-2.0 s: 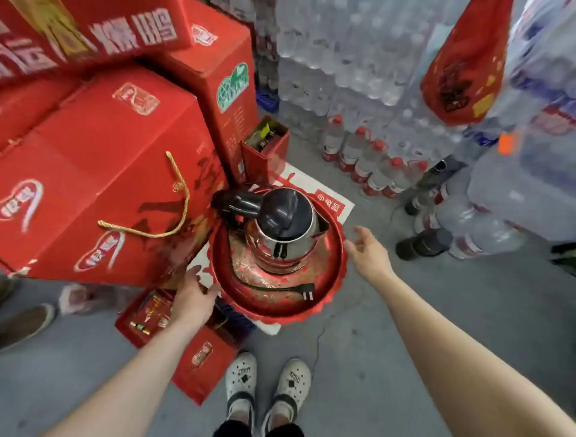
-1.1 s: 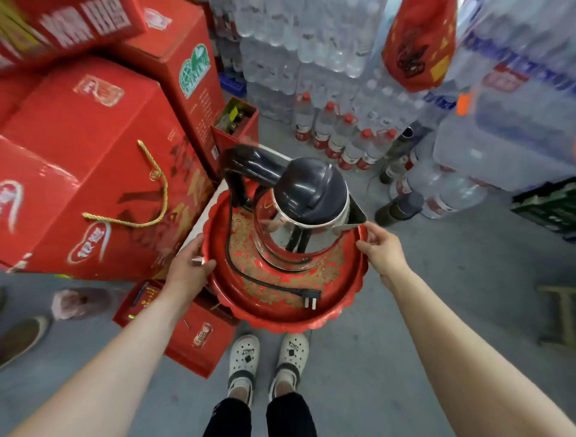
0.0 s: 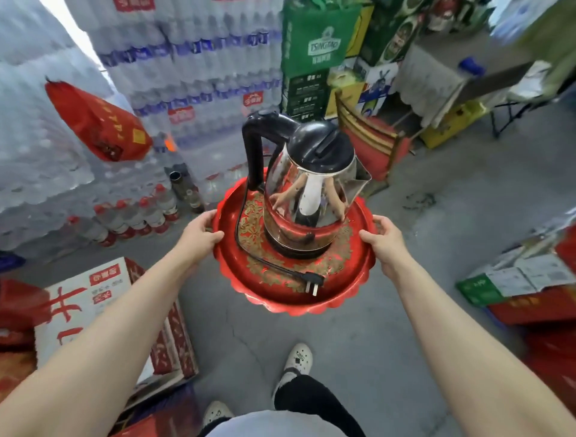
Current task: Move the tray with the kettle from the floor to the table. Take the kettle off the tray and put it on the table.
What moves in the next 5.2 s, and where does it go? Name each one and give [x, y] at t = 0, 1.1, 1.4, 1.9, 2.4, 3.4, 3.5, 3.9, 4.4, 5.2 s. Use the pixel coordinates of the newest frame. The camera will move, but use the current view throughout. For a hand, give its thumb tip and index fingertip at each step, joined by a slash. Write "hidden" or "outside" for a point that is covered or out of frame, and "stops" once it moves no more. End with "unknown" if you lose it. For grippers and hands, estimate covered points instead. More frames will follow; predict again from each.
round red tray with black kettle base: [294, 243] [511, 131] [549, 114] [571, 78] outside [498, 37] [493, 37] [488, 40] [490, 36] [490, 36]
steel kettle with black lid and handle: [308, 185] [552, 95] outside outside outside [501, 19] [496, 20] [491, 23] outside outside
left hand: [220, 235]/[222, 210] [467, 107]/[471, 99] [504, 95]/[505, 87] [535, 63]/[533, 57] [547, 51]/[539, 46] [479, 42]/[469, 39] [474, 43]/[464, 41] [471, 45]/[462, 45] [489, 6]/[486, 1] [483, 4]/outside
right hand: [362, 233]/[365, 218] [562, 149]/[569, 143] outside outside outside [510, 33]/[509, 29] [506, 32]/[504, 29] [500, 34]/[499, 33] [514, 12]/[512, 5] [505, 10]/[499, 3]

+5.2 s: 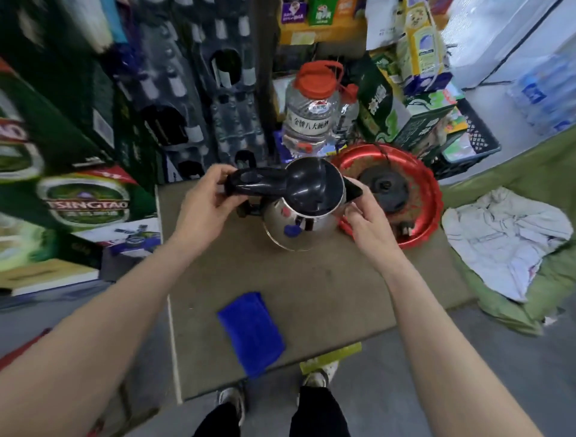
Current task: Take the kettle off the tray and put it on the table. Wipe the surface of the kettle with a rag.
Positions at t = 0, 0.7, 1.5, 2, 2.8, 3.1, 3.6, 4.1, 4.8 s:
steel kettle with black lid and handle: [302, 202] [249, 230] [249, 232] [252, 229] [249, 234] [237, 253] [208, 283] [148, 215] [189, 258]
blue rag: [251, 332] [251, 332] [287, 316] [262, 241] [298, 230] [267, 247] [251, 224] [228, 220] [343, 140]
left hand: [246, 197]/[240, 176] [203, 240]/[191, 205] [237, 276]/[235, 250] [237, 260]/[234, 211] [239, 260]/[230, 216] [228, 232]/[225, 218] [134, 150]/[112, 194] unknown
right hand: [349, 212]/[338, 182] [295, 244]/[293, 209] [276, 307]/[283, 298] [247, 265]/[253, 251] [296, 233]/[318, 219] [250, 272]/[265, 244] [202, 257]/[220, 178] [138, 300]/[103, 169] unknown

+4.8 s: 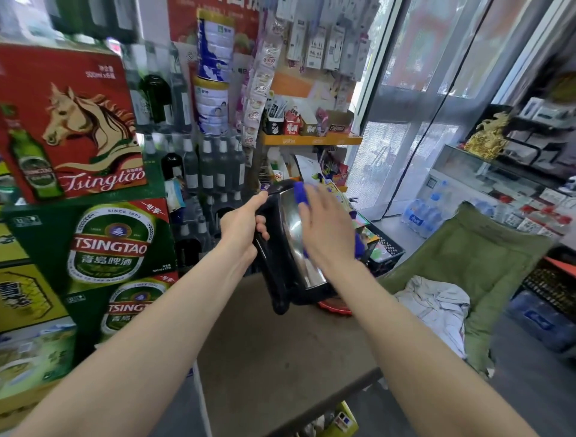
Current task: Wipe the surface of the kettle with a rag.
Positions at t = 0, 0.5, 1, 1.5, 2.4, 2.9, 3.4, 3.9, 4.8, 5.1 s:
steel kettle with black lid and handle: [295, 243] [302, 250] [306, 258] [295, 248] [296, 249] [308, 252] [299, 273] [291, 285] [278, 320] [276, 317]
blue rag: [322, 216] [308, 225] [315, 230] [331, 246] [307, 230] [310, 219] [307, 247] [299, 308] [279, 318] [234, 334]
left hand: [267, 193]/[268, 201] [275, 199]/[274, 208] [281, 208]/[278, 215] [259, 203]/[258, 210] [267, 201]/[266, 208] [285, 205]/[281, 213] [281, 231]/[276, 239] [286, 279]/[277, 264] [276, 302]/[281, 306] [230, 320]/[232, 318]
right hand: [304, 204]/[304, 195] [306, 219]/[300, 201] [313, 215]/[310, 198] [337, 224]/[323, 232] [307, 234]/[304, 211] [323, 204]/[316, 197] [306, 240]/[307, 220] [305, 305]/[319, 288] [282, 298]/[283, 295] [276, 317]/[287, 317]

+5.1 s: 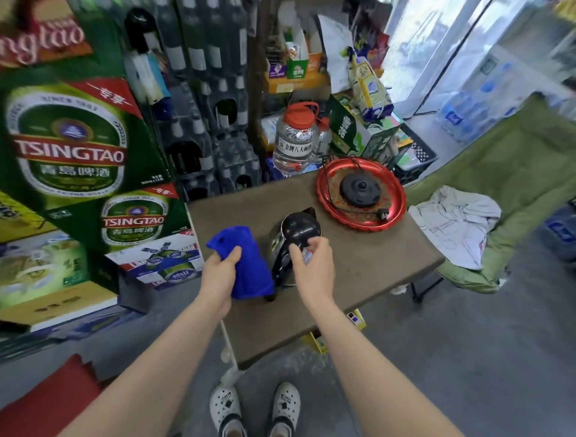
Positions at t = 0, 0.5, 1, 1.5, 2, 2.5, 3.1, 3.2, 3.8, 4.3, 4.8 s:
steel kettle with black lid and handle: [293, 245] [299, 251] [329, 210] [377, 184] [372, 166] [373, 173] [379, 157] [383, 161] [375, 174] [376, 177] [380, 174]
blue rag: [243, 261] [225, 275] [310, 193] [334, 146] [321, 150] [323, 147] [316, 182] [323, 165] [340, 143] [372, 147] [343, 171]
left hand: [238, 248]/[240, 244] [226, 263]/[229, 267] [309, 223]/[307, 180] [360, 176]/[363, 124] [358, 185]/[335, 117] [366, 176]/[337, 103] [341, 215]/[343, 154] [358, 186]/[345, 114] [373, 154]/[356, 88] [412, 143]/[405, 79] [398, 163]/[348, 110]
right hand: [292, 244]/[306, 243] [304, 269]/[315, 268] [349, 188]/[355, 195] [408, 126]/[425, 149] [403, 104]/[406, 132] [394, 109]/[404, 107] [415, 105]/[418, 101] [424, 100]/[418, 100] [413, 112]/[414, 111] [442, 124]/[432, 130] [460, 128]/[436, 141]

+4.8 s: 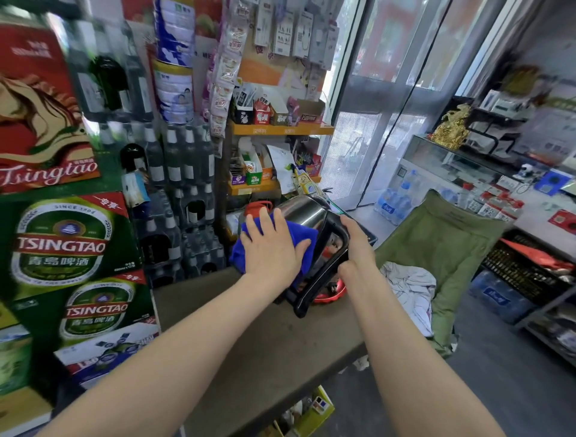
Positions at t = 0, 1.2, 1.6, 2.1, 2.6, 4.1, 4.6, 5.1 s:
steel kettle with black lid and handle: [295, 245] [278, 258] [278, 241] [275, 242] [266, 287] [267, 319] [264, 306] [260, 310]
blue rag: [273, 245] [269, 229] [263, 259] [250, 248] [236, 265] [317, 328] [280, 303] [277, 323]
left hand: [306, 238]/[273, 208] [290, 223]/[279, 197] [265, 254]/[239, 241] [229, 218]/[237, 227] [237, 235]/[245, 245] [277, 327]/[258, 304] [269, 319]/[247, 292] [264, 325]/[241, 294]
right hand: [334, 216]/[334, 224] [309, 219]/[309, 223] [296, 215]/[299, 216] [276, 221]/[284, 212] [272, 276]/[279, 256] [327, 310]/[322, 313] [278, 302]/[277, 288] [279, 324]/[285, 311]

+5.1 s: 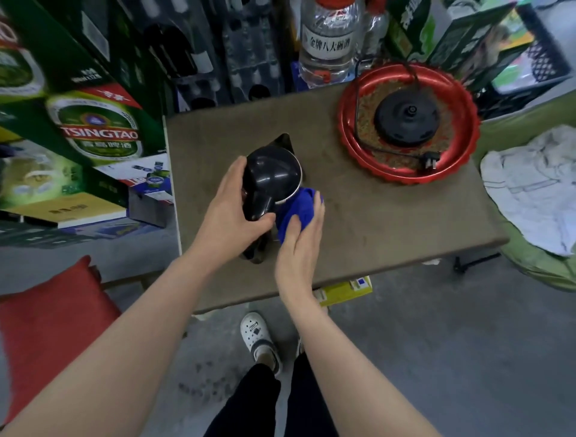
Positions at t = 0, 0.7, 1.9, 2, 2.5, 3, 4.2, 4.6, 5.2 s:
steel kettle with black lid and handle: [270, 189] [268, 200] [262, 191] [242, 195] [220, 228] [219, 247] [271, 164] [287, 158] [282, 160]
blue rag: [298, 213] [313, 207] [310, 166] [269, 171] [209, 222] [214, 203] [309, 157] [319, 189] [318, 158]
left hand: [272, 215]/[242, 155] [249, 220]/[250, 152] [260, 217]/[232, 153] [232, 225]/[208, 154] [194, 267]/[169, 214] [203, 283]/[170, 224] [285, 170]/[257, 114] [278, 198]/[249, 167] [251, 119]/[244, 149]
right hand: [299, 217]/[319, 195] [321, 189]/[326, 181] [308, 167]/[306, 143] [261, 177]/[258, 156] [183, 243]/[185, 215] [211, 192]/[222, 194] [311, 144]/[310, 131] [328, 163]/[331, 158] [319, 154]/[325, 131]

